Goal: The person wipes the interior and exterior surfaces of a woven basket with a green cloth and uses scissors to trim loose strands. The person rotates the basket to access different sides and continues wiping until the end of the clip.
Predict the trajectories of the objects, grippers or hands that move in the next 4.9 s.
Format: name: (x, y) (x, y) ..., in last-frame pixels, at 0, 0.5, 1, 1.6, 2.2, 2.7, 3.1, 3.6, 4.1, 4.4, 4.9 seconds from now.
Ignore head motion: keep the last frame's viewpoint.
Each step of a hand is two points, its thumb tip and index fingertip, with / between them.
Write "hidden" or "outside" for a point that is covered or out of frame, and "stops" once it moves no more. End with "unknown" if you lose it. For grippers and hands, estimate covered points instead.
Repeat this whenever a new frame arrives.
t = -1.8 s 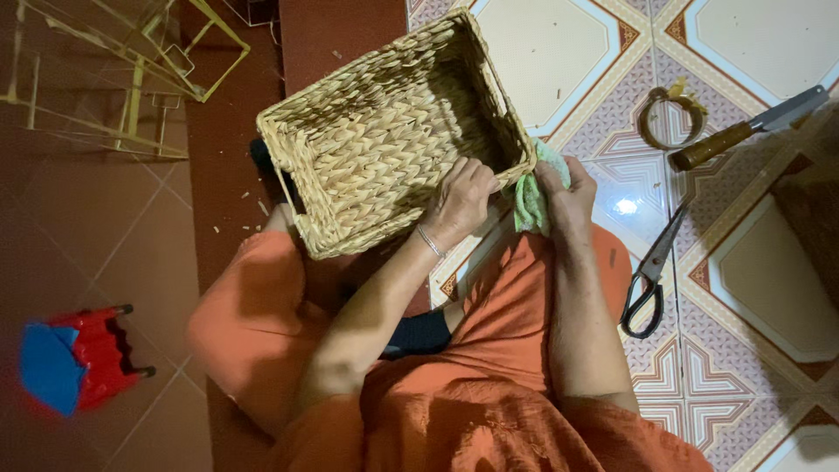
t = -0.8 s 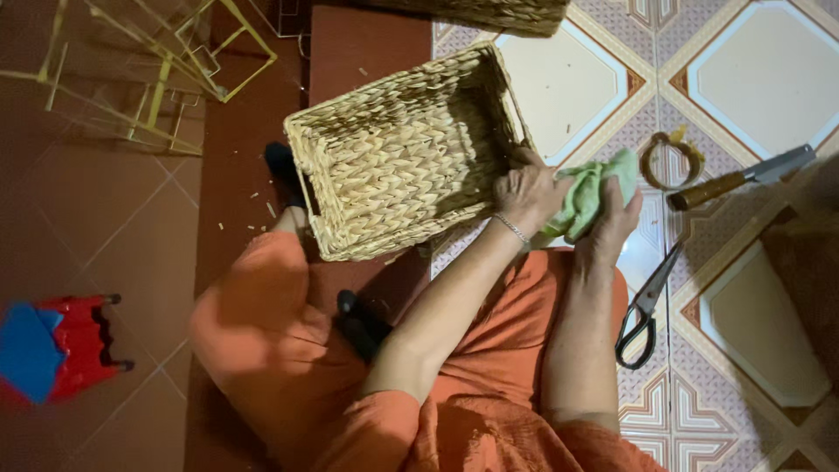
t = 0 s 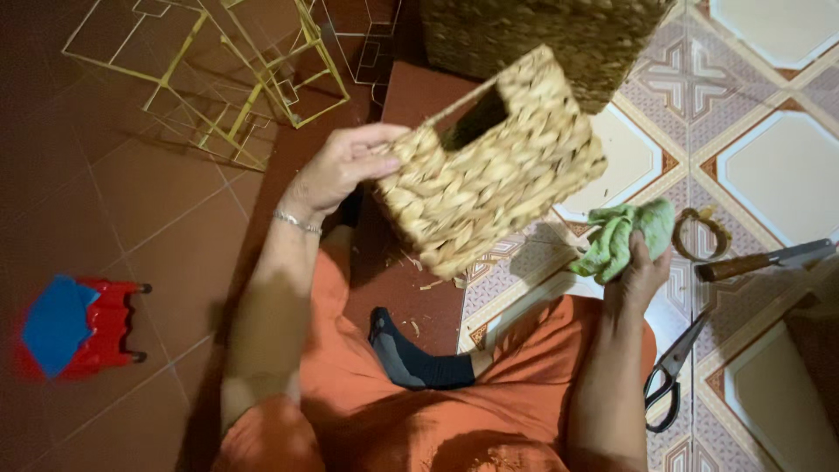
small woven basket: (488, 164) (464, 190) (489, 168) (465, 171) (441, 158) (434, 140) (405, 133) (371, 148) (338, 165) (412, 190) (470, 215)
green cloth: (624, 236) (535, 149) (410, 233) (598, 142) (566, 160) (559, 166) (532, 189) (517, 216) (468, 210) (560, 156) (526, 177)
left hand: (400, 158)/(419, 136) (408, 175)/(418, 171) (413, 148)/(412, 156) (394, 141)/(395, 155) (358, 121)/(361, 139) (452, 199)/(427, 133) (436, 161)/(396, 93) (328, 180)/(292, 121) (260, 219)/(208, 160) (294, 203)/(305, 191) (384, 244)/(393, 238)
right hand: (637, 235)/(657, 217) (508, 198)/(541, 157) (430, 258)/(412, 228) (590, 137)/(611, 121) (555, 155)/(563, 138) (548, 159)/(557, 150) (534, 172)/(533, 169) (528, 195)/(526, 190) (484, 175)/(466, 179) (562, 138)/(560, 132) (515, 202)/(513, 172)

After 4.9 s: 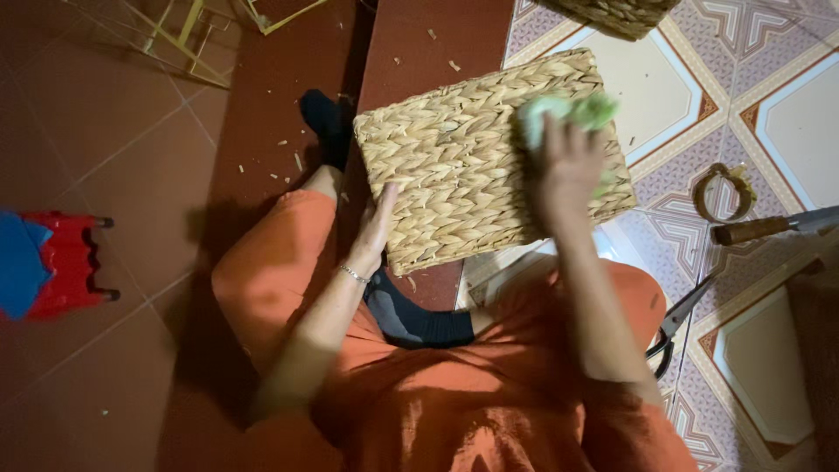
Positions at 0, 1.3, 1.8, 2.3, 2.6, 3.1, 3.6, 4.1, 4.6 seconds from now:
small woven basket: (488, 160) (493, 170) (447, 169) (453, 161) (464, 166) (603, 127) outside (829, 95) (829, 95)
large woven basket: (610, 16) (610, 16) (610, 16) (610, 16) (610, 16) (610, 16) (610, 16) (610, 16) outside
green cloth: (564, 121) (431, 118) (523, 164) (570, 168) (643, 190) (704, 235) (680, 224) (667, 221) (656, 213)
left hand: (389, 190)/(397, 181) (383, 200)/(394, 194) (374, 194)/(392, 187) (386, 194)/(396, 187) (393, 202)/(398, 187) (513, 156)/(516, 149) (822, 72)/(761, 82) outside outside
right hand: (545, 150)/(551, 114) (435, 126)/(413, 98) (513, 189)/(516, 166) (559, 185)/(571, 165) (650, 191)/(673, 177) (725, 239)/(727, 228) (707, 223)/(709, 213) (695, 214)/(691, 201) (679, 206)/(674, 192)

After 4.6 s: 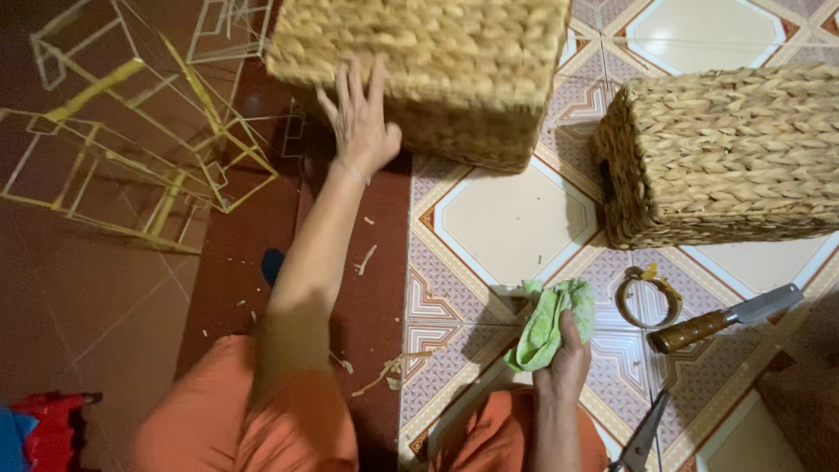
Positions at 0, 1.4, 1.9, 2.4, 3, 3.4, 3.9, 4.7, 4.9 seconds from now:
large woven basket: (422, 72) (438, 244) (423, 253) (415, 269) (412, 241) (407, 248) (417, 247) (407, 255) (419, 246)
green cloth: (551, 321) (564, 315) (568, 306) (515, 265) (258, 410) (413, 224) (256, 364) (442, 222) (251, 327)
left hand: (381, 131)/(374, 60) (312, 388)/(294, 356) (334, 381)/(320, 383) (267, 352)/(260, 367) (222, 311)/(234, 332) (220, 305)/(227, 326) (208, 296)/(229, 315) (184, 304)/(235, 319) (176, 300)/(239, 312)
right hand: (567, 314)/(565, 297) (569, 299)/(590, 280) (577, 302)/(600, 286) (510, 303)/(532, 263) (271, 446)/(236, 434) (421, 244)/(414, 223) (280, 390)/(248, 373) (442, 231)/(444, 209) (293, 364)/(251, 337)

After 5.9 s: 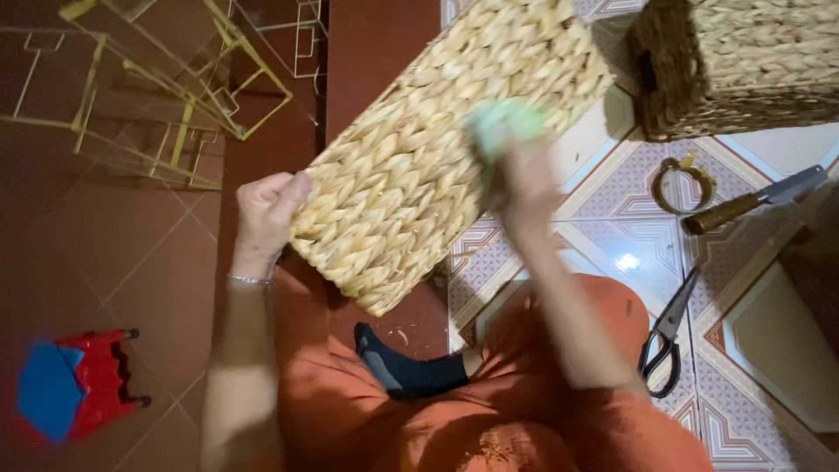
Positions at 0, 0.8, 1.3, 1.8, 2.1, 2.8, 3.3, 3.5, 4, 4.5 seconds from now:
large woven basket: (446, 144) (436, 139) (431, 125) (404, 137) (400, 132) (398, 142) (467, 188) (464, 186) (465, 184) (491, 175)
green cloth: (505, 128) (576, 57) (355, 265) (505, 62) (584, 50) (560, 65) (632, 67) (632, 66) (626, 75) (357, 291)
left hand: (306, 180)/(309, 202) (295, 159)/(299, 180) (284, 151)/(291, 169) (271, 148)/(279, 161) (246, 193)/(241, 172) (286, 255)/(291, 214) (307, 264)/(321, 226) (307, 263)/(322, 225) (320, 236)/(311, 202) (335, 234)/(328, 208)
right hand: (502, 162)/(510, 128) (574, 60)/(595, 30) (360, 286)/(341, 273) (504, 68)/(523, 33) (607, 13)/outside (561, 43)/(571, 16) (626, 53)/(643, 26) (626, 62)/(650, 35) (619, 92)/(649, 66) (373, 311)/(353, 290)

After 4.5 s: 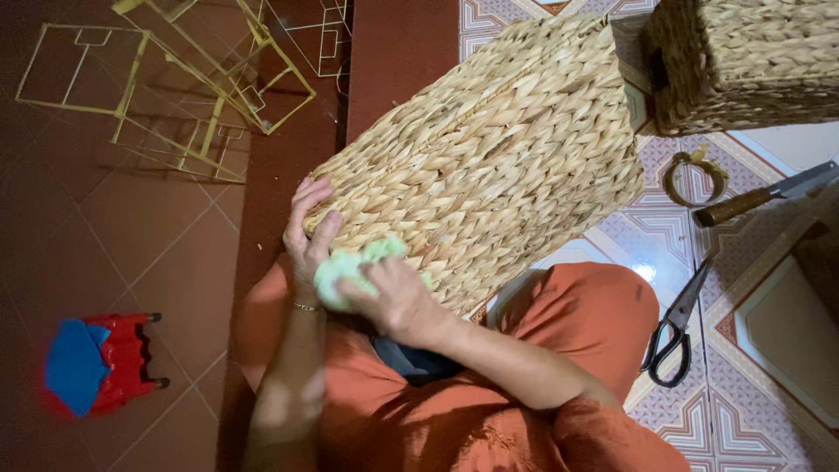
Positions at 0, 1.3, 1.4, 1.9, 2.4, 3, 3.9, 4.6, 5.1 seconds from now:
large woven basket: (488, 164) (482, 174) (484, 175) (476, 172) (470, 178) (490, 181) (500, 174) (500, 181) (494, 181)
green cloth: (357, 270) (504, 219) (550, 181) (578, 157) (604, 164) (429, 308) (349, 208) (383, 214) (378, 222)
black-handled scissors: (678, 319) (678, 319) (678, 319) (678, 319) (678, 319) (678, 319) (678, 319) (670, 316) (718, 306)
left hand: (337, 216)/(331, 191) (332, 212)/(328, 187) (333, 215)/(330, 189) (330, 216)/(326, 189) (333, 213)/(329, 189) (346, 210)/(349, 187) (353, 236)/(335, 191) (367, 218)/(352, 182) (361, 220)/(351, 191)
right hand: (371, 291)/(352, 268) (503, 232)/(507, 209) (549, 194)/(567, 167) (574, 176)/(598, 148) (571, 200)/(604, 160) (453, 325)/(433, 304) (359, 271)/(366, 193) (647, 337)/(669, 330) (696, 306)/(719, 303)

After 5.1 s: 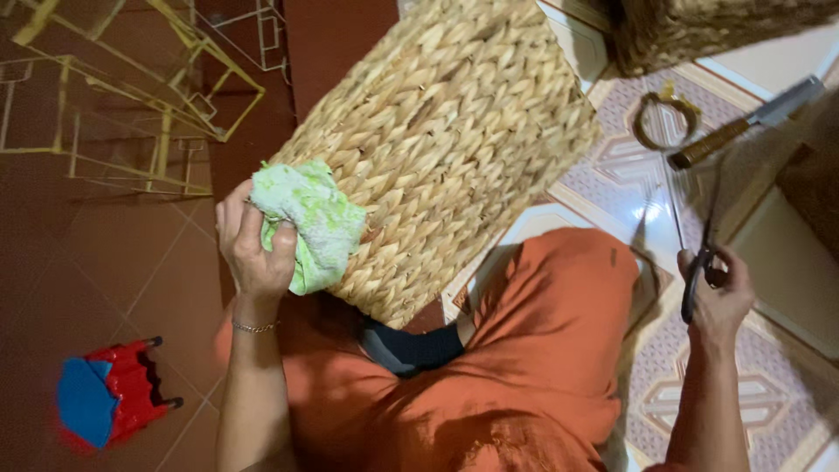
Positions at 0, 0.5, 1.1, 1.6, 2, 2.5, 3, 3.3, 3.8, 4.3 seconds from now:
large woven basket: (426, 157) (433, 143) (431, 140) (432, 139) (432, 138) (429, 139) stops
green cloth: (309, 220) (301, 225) (301, 225) (303, 225) (302, 224) (303, 224) (304, 227) (304, 227) (302, 226) (282, 214)
black-handled scissors: (704, 252) (534, 185) (534, 180) (531, 166) (536, 165) (529, 170) (528, 164) (524, 165) (523, 170) (527, 196)
left hand: (288, 222)/(276, 193) (279, 222)/(266, 193) (285, 219)/(266, 194) (287, 220)/(265, 196) (283, 219)/(267, 196) (287, 218)/(268, 195) (286, 224)/(268, 196) (287, 222)/(269, 200) (289, 217)/(265, 197) (267, 207)/(250, 187)
right hand: (682, 254)/(707, 247) (542, 220)/(553, 172) (543, 205)/(551, 164) (541, 192)/(547, 152) (534, 195)/(550, 154) (532, 198)/(545, 155) (531, 191)/(545, 150) (524, 193)/(537, 150) (514, 200)/(533, 156) (534, 226)/(542, 179)

